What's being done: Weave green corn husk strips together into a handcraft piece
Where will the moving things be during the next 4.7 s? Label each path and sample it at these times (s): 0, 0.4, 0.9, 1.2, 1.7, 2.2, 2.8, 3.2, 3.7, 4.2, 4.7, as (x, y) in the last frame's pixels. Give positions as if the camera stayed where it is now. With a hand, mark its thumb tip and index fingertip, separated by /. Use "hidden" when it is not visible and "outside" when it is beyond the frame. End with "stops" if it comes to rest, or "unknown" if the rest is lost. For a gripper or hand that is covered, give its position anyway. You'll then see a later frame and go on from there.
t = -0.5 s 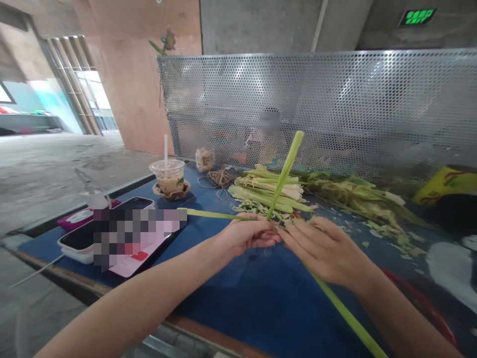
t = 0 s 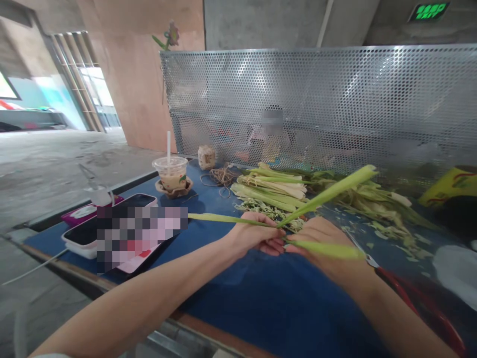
woven green corn husk strips: (282, 229) (292, 230) (302, 223) (300, 232) (300, 242) (288, 254) (301, 239) (300, 233) (298, 233) (292, 232) (289, 231)
left hand: (361, 235)/(356, 235) (372, 237)/(368, 235) (377, 231)/(375, 242) (379, 239)/(371, 248) (378, 247)/(365, 257) (376, 276)/(368, 293) (382, 247)/(369, 270) (378, 230)/(365, 261) (374, 229)/(363, 255) (367, 222)/(360, 250) (366, 221)/(359, 247)
right hand: (363, 245)/(365, 248) (366, 227)/(379, 244) (378, 220)/(387, 232) (381, 227)/(382, 233) (375, 237)/(360, 210) (359, 260)/(336, 252) (376, 233)/(357, 209) (382, 234)/(372, 209) (395, 246)/(368, 238) (391, 244)/(372, 239) (377, 247)/(361, 241)

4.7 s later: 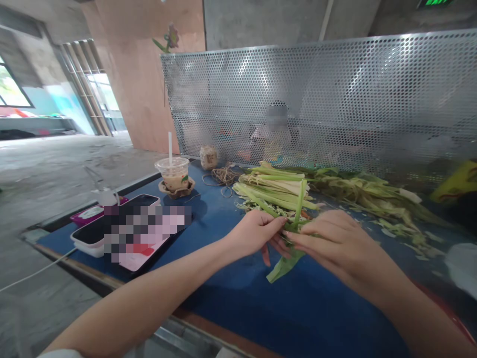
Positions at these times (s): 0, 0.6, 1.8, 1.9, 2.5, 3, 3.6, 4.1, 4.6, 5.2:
woven green corn husk strips: (289, 230) (287, 225) (285, 227) (284, 228) (289, 223) (291, 221) (296, 217) stops
left hand: (366, 219)/(360, 245) (360, 214)/(357, 238) (353, 212)/(349, 240) (354, 213)/(350, 241) (360, 210)/(355, 246) (361, 217)/(358, 248) (373, 232)/(377, 233) (366, 224)/(374, 233) (369, 229)/(376, 233) (371, 222)/(377, 230)
right hand: (377, 245)/(361, 239) (374, 236)/(365, 236) (362, 241)/(359, 242) (362, 238)/(359, 241) (371, 233)/(366, 236) (369, 231)/(363, 230) (378, 227)/(366, 228) (383, 223)/(383, 197) (382, 222)/(378, 224) (384, 221)/(458, 179)

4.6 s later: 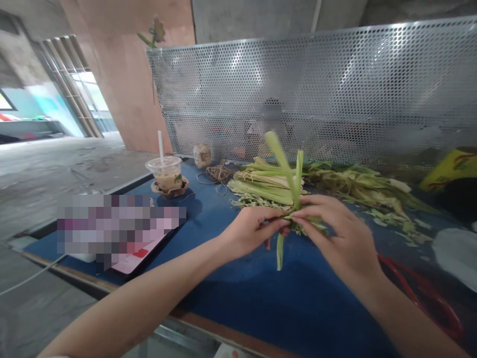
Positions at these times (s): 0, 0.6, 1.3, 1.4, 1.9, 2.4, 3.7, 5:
woven green corn husk strips: (291, 211) (291, 212) (295, 214) (294, 217) (295, 215) (322, 193) (289, 199) (287, 202)
left hand: (361, 223)/(369, 226) (363, 216)/(370, 223) (366, 218)/(363, 234) (367, 220)/(364, 233) (366, 220)/(356, 210) (367, 224)/(360, 211) (356, 211)/(369, 198) (362, 211)/(362, 237)
right hand: (374, 216)/(370, 217) (375, 215)/(445, 169) (373, 209)/(394, 173) (364, 215)/(371, 182) (358, 222)/(362, 187) (399, 189)/(407, 169) (366, 199)/(371, 198) (372, 190)/(376, 196)

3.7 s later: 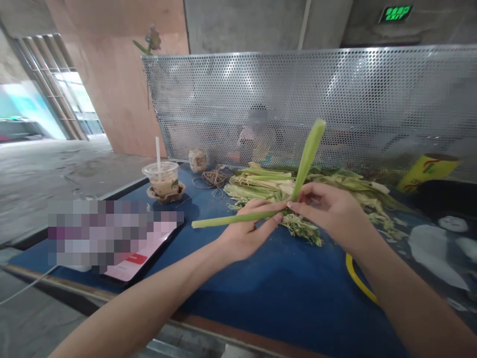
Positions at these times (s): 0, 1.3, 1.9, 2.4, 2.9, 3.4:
woven green corn husk strips: (290, 204) (288, 207) (275, 206) (267, 203) (283, 211) (291, 210)
left hand: (353, 213)/(363, 202) (358, 213)/(359, 237) (355, 211)/(351, 223) (347, 204)/(344, 219) (350, 202)/(360, 232) (350, 208)/(346, 207)
right hand: (361, 202)/(366, 201) (367, 194)/(370, 200) (353, 222)/(348, 209) (365, 218)/(371, 228) (351, 221)/(341, 212) (353, 215)/(349, 211)

